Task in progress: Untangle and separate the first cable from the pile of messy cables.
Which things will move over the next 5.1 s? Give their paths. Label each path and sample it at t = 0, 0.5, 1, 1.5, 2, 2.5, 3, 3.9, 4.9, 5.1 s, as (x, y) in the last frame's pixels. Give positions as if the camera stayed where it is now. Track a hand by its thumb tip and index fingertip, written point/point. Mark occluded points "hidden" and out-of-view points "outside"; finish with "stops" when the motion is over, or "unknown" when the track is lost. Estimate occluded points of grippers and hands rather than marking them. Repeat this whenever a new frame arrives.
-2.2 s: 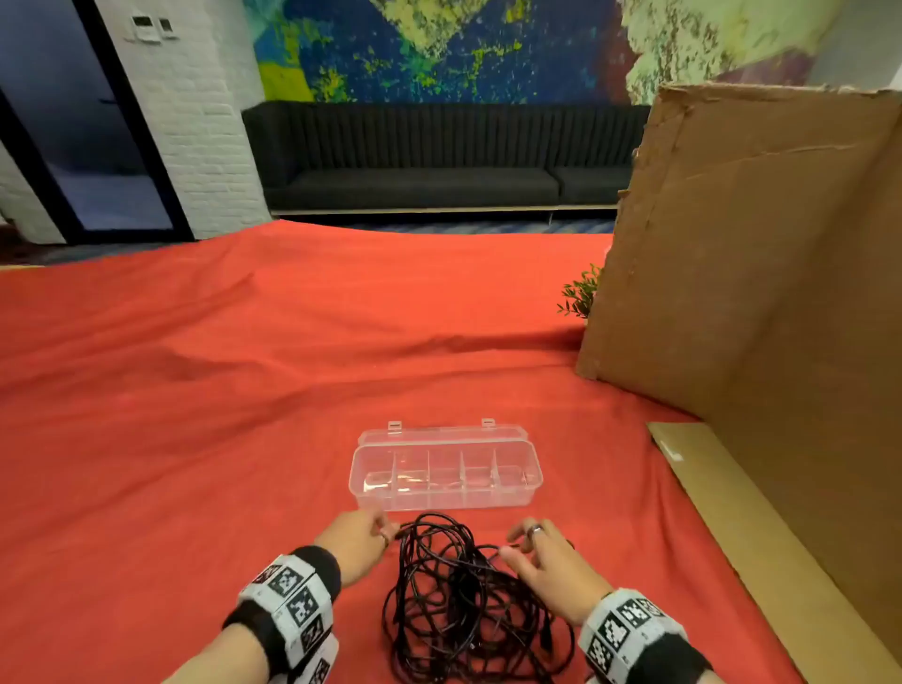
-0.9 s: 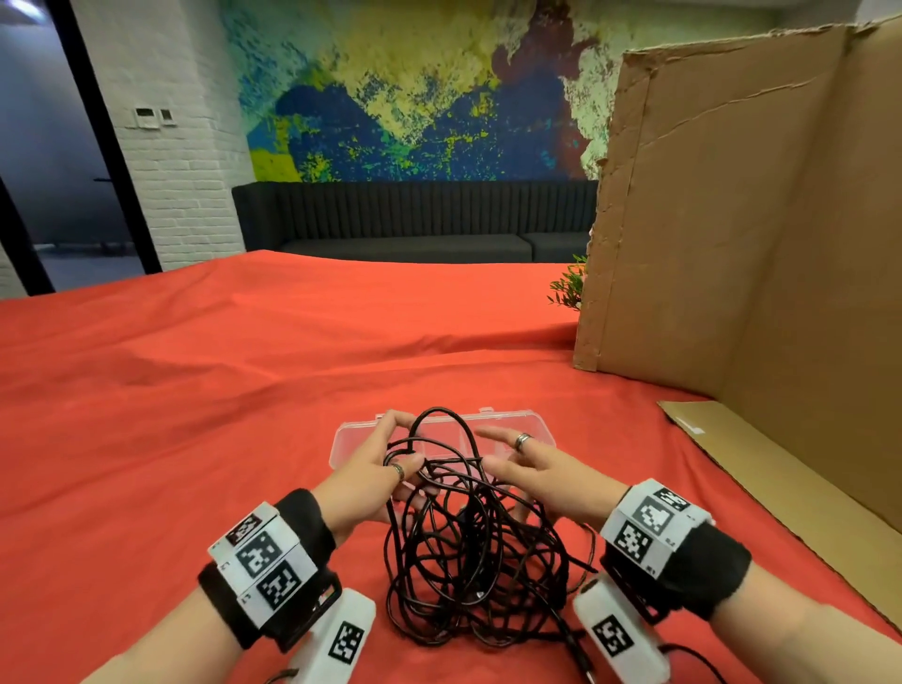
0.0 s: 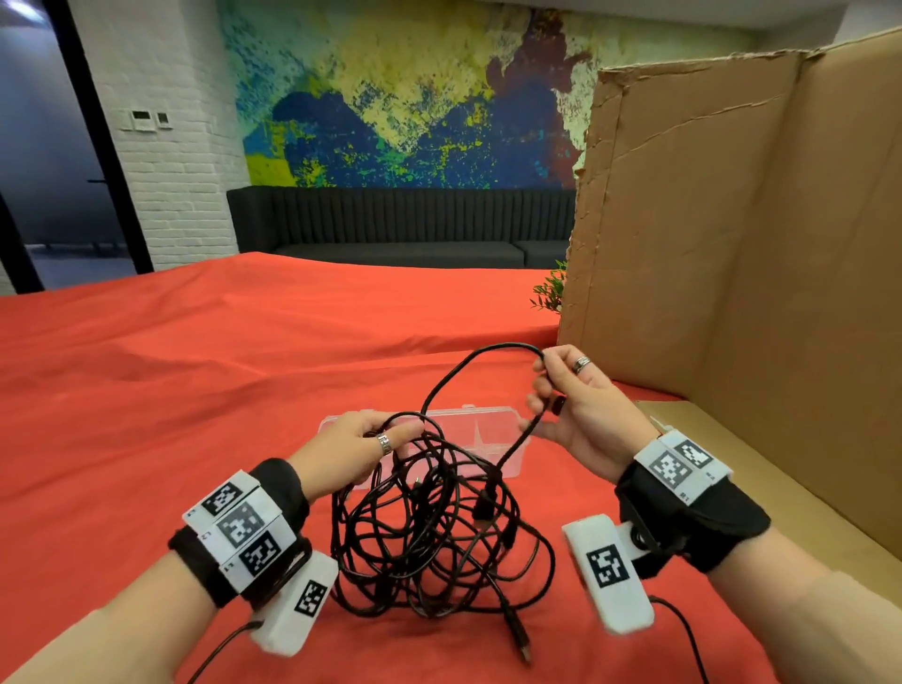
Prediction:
tangled bundle of black cables: (430, 525) (444, 533) (434, 539) (443, 538) (442, 531) (443, 529) (431, 522) (462, 531) (497, 531) (488, 532)
left hand: (422, 419)/(406, 454) (455, 433)/(436, 454) (459, 454)/(423, 481) (418, 467)/(415, 445) (411, 440)/(417, 416) (425, 521)/(439, 525) (395, 360)/(395, 388) (438, 414)/(412, 431) (328, 476)/(306, 483) (362, 499)/(381, 471)
right hand: (543, 353)/(539, 370) (533, 355)/(540, 372) (564, 307)/(587, 349) (506, 378)/(489, 369) (454, 423)/(427, 417) (454, 479)/(427, 441) (455, 434)/(453, 446) (487, 444)/(483, 442) (494, 414)/(486, 391) (455, 435)/(453, 428)

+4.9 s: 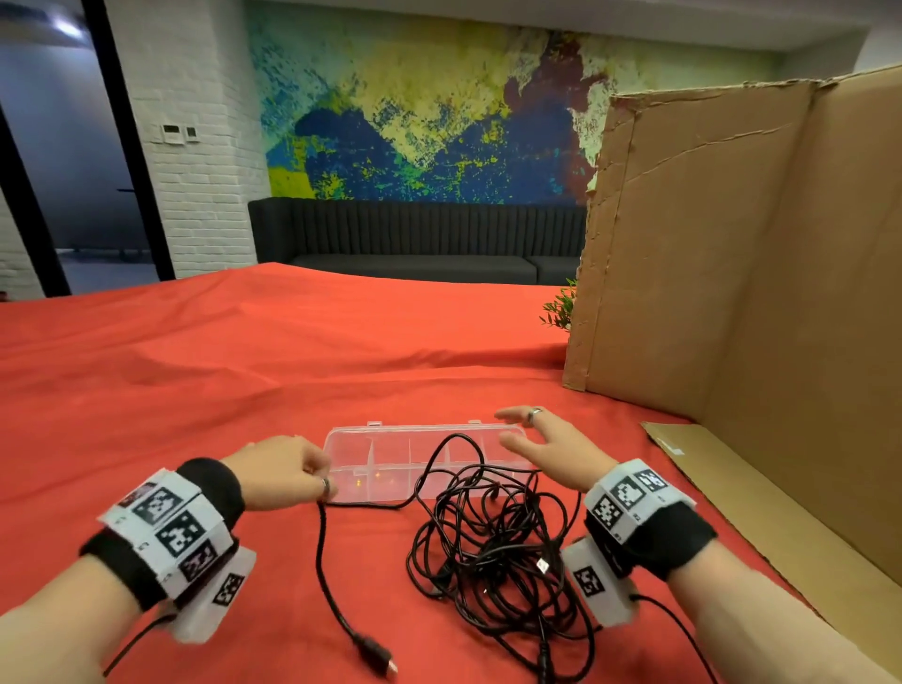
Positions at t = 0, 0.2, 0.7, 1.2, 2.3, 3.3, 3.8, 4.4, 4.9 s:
tangled bundle of black cables: (496, 553) (488, 553) (488, 535) (465, 522) (437, 509) (399, 504) (405, 506) (413, 511) (401, 497)
black cable with plugs: hidden hidden hidden hidden hidden (664, 514) (649, 512) (674, 485) hidden
left hand: (331, 490)/(310, 496) (364, 513)/(383, 486) (428, 458)/(428, 452) (381, 399)/(388, 383) (402, 407)/(392, 434) (354, 420)/(341, 424) (364, 435)/(363, 446) (374, 405)/(371, 421) (401, 389)/(409, 395)
right hand: (498, 433)/(491, 409) (459, 452)/(457, 445) (483, 404)/(480, 416) (482, 411)/(495, 437) (467, 425)/(495, 430) (667, 429)/(627, 406) (479, 450)/(467, 448) (473, 406)/(462, 417) (447, 381)/(437, 340)

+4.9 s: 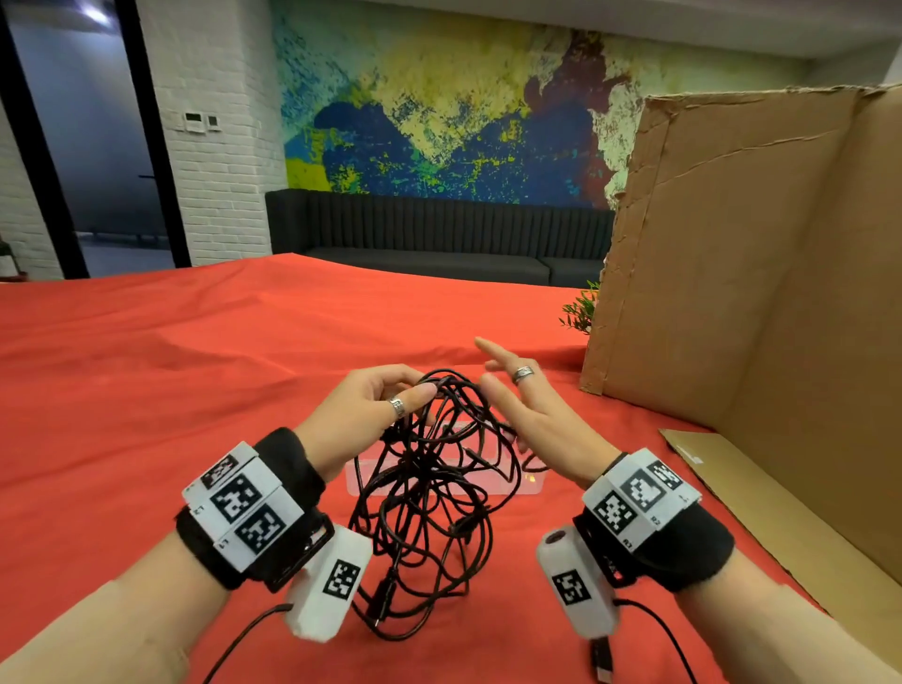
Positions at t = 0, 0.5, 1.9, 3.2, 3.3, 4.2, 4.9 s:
tangled bundle of black cables: (430, 491) (453, 479) (466, 468) (373, 511) (380, 527) (420, 528) (403, 540)
black cable with plugs: hidden hidden hidden (621, 447) (595, 446) (578, 458) (568, 505)
left hand: (433, 383)/(441, 390) (439, 440)/(450, 464) (423, 427)/(452, 444) (340, 439)/(345, 468) (352, 407)/(350, 420) (453, 456)/(467, 422) (397, 464)/(441, 475)
right hand: (479, 378)/(470, 336) (498, 374)/(497, 382) (535, 372)/(512, 378) (594, 380)/(604, 396) (563, 385)/(574, 406) (620, 387)/(621, 371) (528, 392)/(515, 414)

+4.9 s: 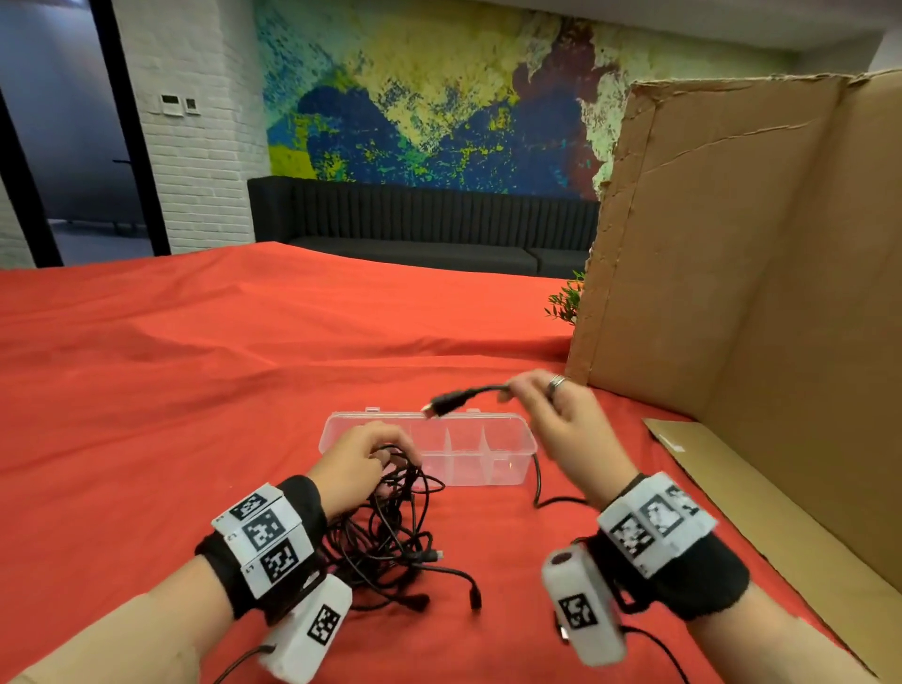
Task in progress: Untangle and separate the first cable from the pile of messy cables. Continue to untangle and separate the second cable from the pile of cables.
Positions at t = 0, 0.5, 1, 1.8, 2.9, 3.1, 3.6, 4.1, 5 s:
tangled bundle of black cables: (383, 533) (381, 538) (381, 533) (378, 545) (441, 542) (445, 541) (438, 524) (429, 516) (425, 538)
black cable with plugs: (547, 496) (597, 478) (619, 489) (715, 504) stops
left hand: (377, 456)/(422, 466) (424, 484)/(424, 458) (416, 481)/(416, 458) (390, 521)/(388, 472) (380, 461)/(369, 447) (407, 530)/(389, 490) (385, 510)/(400, 493) (378, 515)/(389, 471) (435, 449)/(428, 466)
right hand: (510, 381)/(496, 404) (560, 538)/(552, 505) (593, 471)/(592, 471) (435, 530)/(445, 517) (511, 487)/(547, 494) (514, 482)/(542, 491) (530, 443)/(541, 464) (495, 430)/(498, 438) (466, 445)/(474, 446)

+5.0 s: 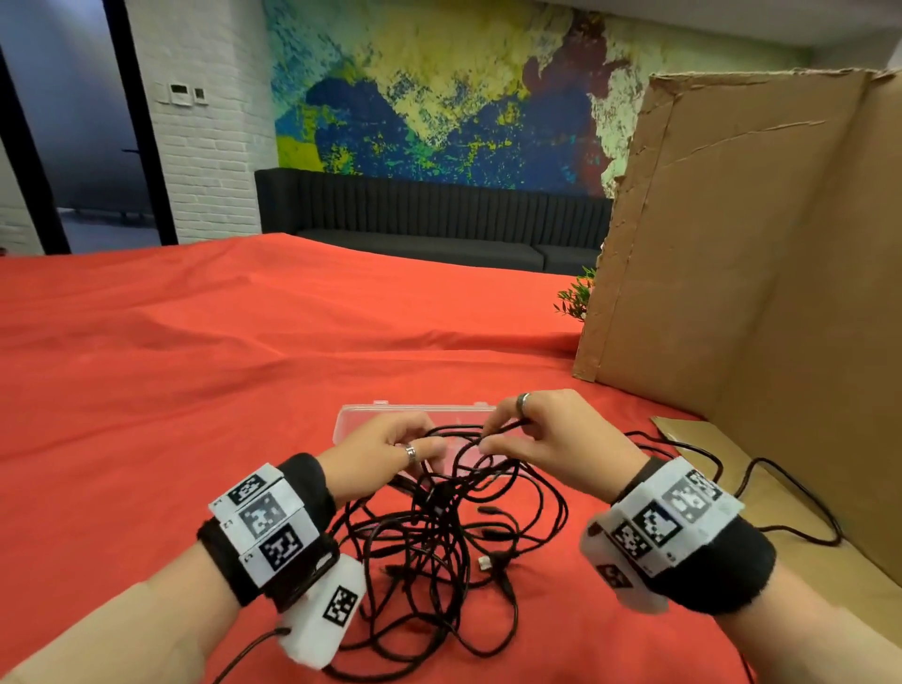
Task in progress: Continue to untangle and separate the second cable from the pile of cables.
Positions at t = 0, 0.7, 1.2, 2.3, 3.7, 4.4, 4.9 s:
tangled bundle of black cables: (437, 529) (415, 507) (428, 518) (412, 480) (320, 497) (384, 500) (359, 483)
left hand: (448, 441)/(440, 458) (413, 399)/(420, 428) (419, 382)/(406, 419) (387, 395)/(335, 384) (328, 407)/(324, 404) (403, 374)/(419, 377) (376, 430)/(352, 454)
right hand: (480, 437)/(487, 439) (516, 442)/(518, 426) (486, 386)/(486, 385) (461, 460)/(438, 456) (620, 362)/(606, 366) (428, 428)/(436, 419) (702, 230)/(686, 268)

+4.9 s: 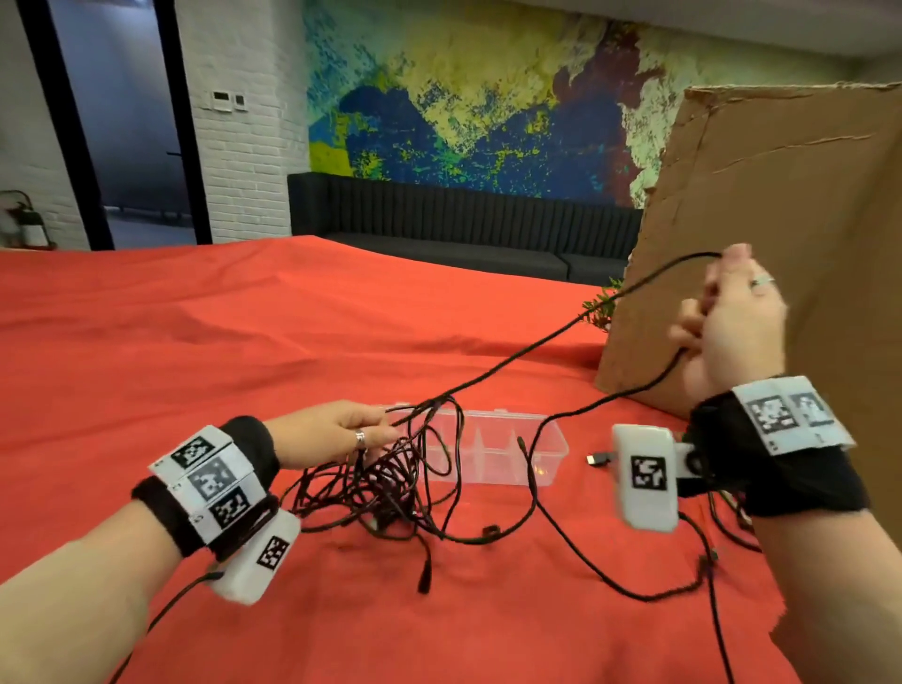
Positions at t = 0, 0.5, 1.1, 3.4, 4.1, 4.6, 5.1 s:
tangled bundle of black cables: (383, 479) (437, 487) (456, 492) (481, 463) (486, 477) (469, 461) (463, 443)
left hand: (400, 429)/(377, 452) (452, 381)/(445, 400) (474, 502)/(478, 418) (453, 426)/(499, 465) (474, 474)/(479, 466) (430, 437)/(431, 438) (437, 420)/(451, 413)
right hand: (736, 244)/(718, 282) (448, 390)/(477, 295) (518, 265)/(504, 296) (562, 354)/(559, 385) (592, 366)/(590, 393) (524, 439)/(527, 449) (501, 417)/(520, 454)

